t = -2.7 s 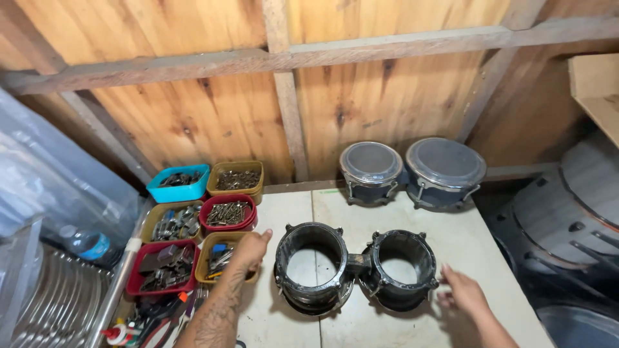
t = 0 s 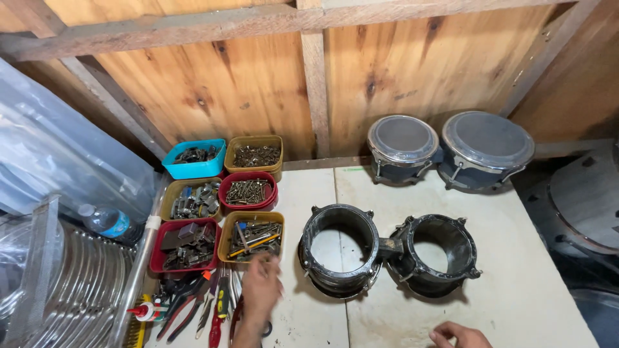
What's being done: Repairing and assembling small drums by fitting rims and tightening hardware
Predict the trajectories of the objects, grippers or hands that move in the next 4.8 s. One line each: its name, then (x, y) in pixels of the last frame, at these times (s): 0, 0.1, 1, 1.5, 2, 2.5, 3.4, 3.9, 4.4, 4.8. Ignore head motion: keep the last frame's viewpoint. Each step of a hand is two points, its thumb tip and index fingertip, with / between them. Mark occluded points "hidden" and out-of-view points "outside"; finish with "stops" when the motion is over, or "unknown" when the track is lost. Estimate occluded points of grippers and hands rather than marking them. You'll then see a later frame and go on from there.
small metal wrench: (270, 261) (294, 286) (318, 285) (308, 282) (291, 267) (286, 273) (325, 225) stops
left hand: (277, 261)/(273, 256) (295, 289)/(299, 289) (326, 279)/(326, 277) (322, 293)/(320, 282) (273, 275)/(285, 281) (280, 278)/(280, 281) (332, 225)/(323, 222) (333, 221)/(323, 220) (335, 228)/(316, 219) (343, 231)/(319, 223)
right hand: (432, 333)/(436, 336) (426, 317)/(428, 318) (405, 282)/(422, 253) (410, 276)/(419, 253) (409, 275)/(418, 253) (410, 275)/(419, 254) (405, 279)/(420, 252) (404, 286)/(419, 252) (405, 286)/(417, 251) (413, 278)/(417, 250)

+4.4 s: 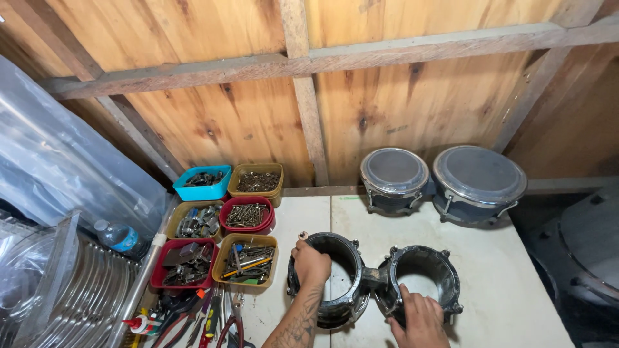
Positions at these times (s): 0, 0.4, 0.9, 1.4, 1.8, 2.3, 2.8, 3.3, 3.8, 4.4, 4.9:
small metal wrench: (308, 246) (308, 248) (292, 252) (290, 248) (292, 239) (284, 221) (353, 264) (365, 260) (363, 260) (356, 262) (340, 253)
left hand: (320, 256)/(303, 246) (325, 259)/(304, 250) (292, 269)/(296, 239) (278, 266)/(290, 247) (280, 236)/(288, 238) (272, 229)/(277, 223) (340, 283)/(342, 285) (377, 270)/(367, 278) (377, 273)/(356, 262) (362, 282)/(351, 255) (330, 270)/(335, 238)
right hand: (389, 320)/(402, 284) (396, 312)/(402, 283) (386, 304)/(403, 290) (392, 307)/(404, 292) (391, 309)/(405, 292) (389, 307)/(405, 287) (388, 329)/(403, 286) (396, 342)/(402, 290) (396, 337)/(401, 290) (390, 307)/(402, 288) (390, 304)/(404, 294)

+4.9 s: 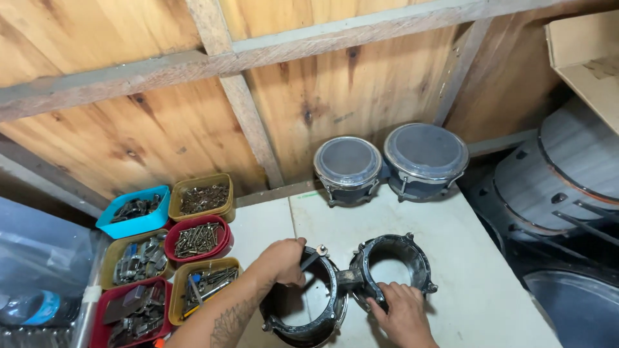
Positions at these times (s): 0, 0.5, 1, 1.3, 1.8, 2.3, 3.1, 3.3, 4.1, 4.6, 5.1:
small metal wrench: (308, 262) (306, 247) (298, 245) (320, 293) (364, 321) (356, 298) (350, 294) (349, 292) (351, 301) (349, 304) (356, 307)
left hand: (301, 283)/(300, 246) (291, 244)/(299, 250) (281, 253)/(289, 248) (337, 299)/(327, 286) outside/(369, 347) (300, 338)/(292, 312) (304, 328)/(297, 318) (302, 334)/(290, 321) (275, 337)/(273, 304) (274, 341)/(272, 307) (276, 344)/(273, 311)
right hand: (366, 300)/(377, 285) (370, 301)/(379, 285) (367, 293)/(376, 273) (374, 286)/(376, 272) (361, 325)/(359, 332) (351, 310)/(348, 291) (347, 308)/(342, 290) (348, 304)/(353, 290) (348, 303)/(355, 292) (341, 308)/(352, 296) (349, 314)/(359, 299)

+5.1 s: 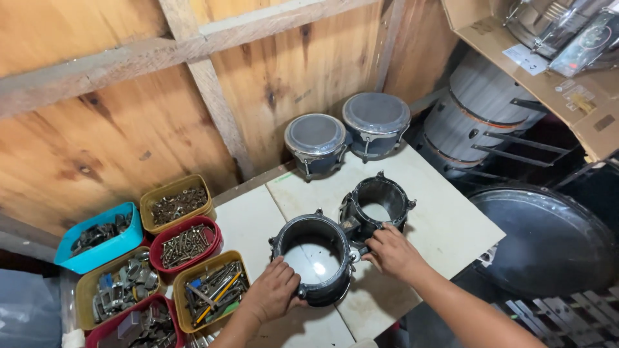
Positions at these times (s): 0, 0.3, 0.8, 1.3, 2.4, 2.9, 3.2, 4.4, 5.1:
small metal wrench: (367, 249) (368, 249) (373, 267) (364, 269) (359, 273) (406, 252) (400, 253) (376, 256) (370, 195)
left hand: (310, 304)/(296, 279) (314, 305)/(298, 281) (326, 312)/(310, 298) (328, 317)/(312, 300) (331, 317)/(317, 301) (353, 301)/(334, 284) (350, 294)/(341, 288) (275, 253)/(280, 232) (410, 271)/(393, 256)
right hand: (362, 257)/(367, 243) (363, 254)/(373, 245) (363, 264)/(379, 276) (358, 263)/(369, 264) (351, 270)/(360, 269) (392, 248)/(401, 256) (405, 224)/(391, 208) (376, 274)/(372, 255) (376, 193)/(359, 193)

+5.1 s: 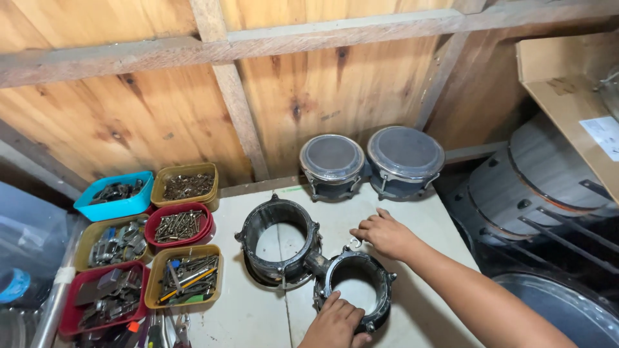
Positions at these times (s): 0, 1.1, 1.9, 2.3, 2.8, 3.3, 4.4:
small metal wrench: (363, 238) (342, 235) (359, 242) (360, 247) (358, 253) (358, 253) (405, 260)
left hand: (370, 339)/(360, 314) (361, 324)/(360, 313) stops
right hand: (369, 239)/(352, 232) (345, 233)/(332, 231) (359, 249)/(370, 240) (358, 249)/(372, 245) (356, 257)/(371, 258) (356, 258)/(368, 256) (412, 255)/(407, 257)

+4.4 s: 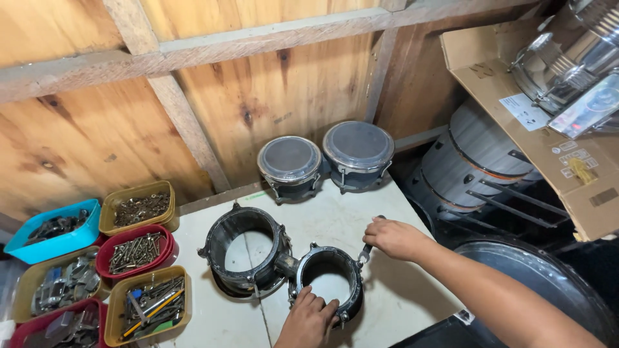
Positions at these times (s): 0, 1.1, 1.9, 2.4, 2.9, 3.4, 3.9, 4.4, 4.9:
small metal wrench: (368, 246) (355, 248) (374, 272) (360, 279) (364, 279) (371, 314) (359, 306) (352, 306) (352, 307)
left hand: (336, 318)/(337, 302) (338, 315)/(330, 307) (338, 313)/(332, 302) (336, 318)/(332, 303) (335, 326)/(334, 304) (325, 330)/(324, 311) (315, 332)/(313, 314) (310, 326)/(303, 301) (298, 319)/(305, 283)
right hand: (374, 241)/(370, 243) (354, 246)/(347, 242) (368, 276)/(388, 283) (351, 277)/(365, 298) (358, 275)/(366, 294) (369, 320)/(370, 310) (360, 312)/(357, 299) (354, 310)/(351, 298) (354, 313)/(349, 297)

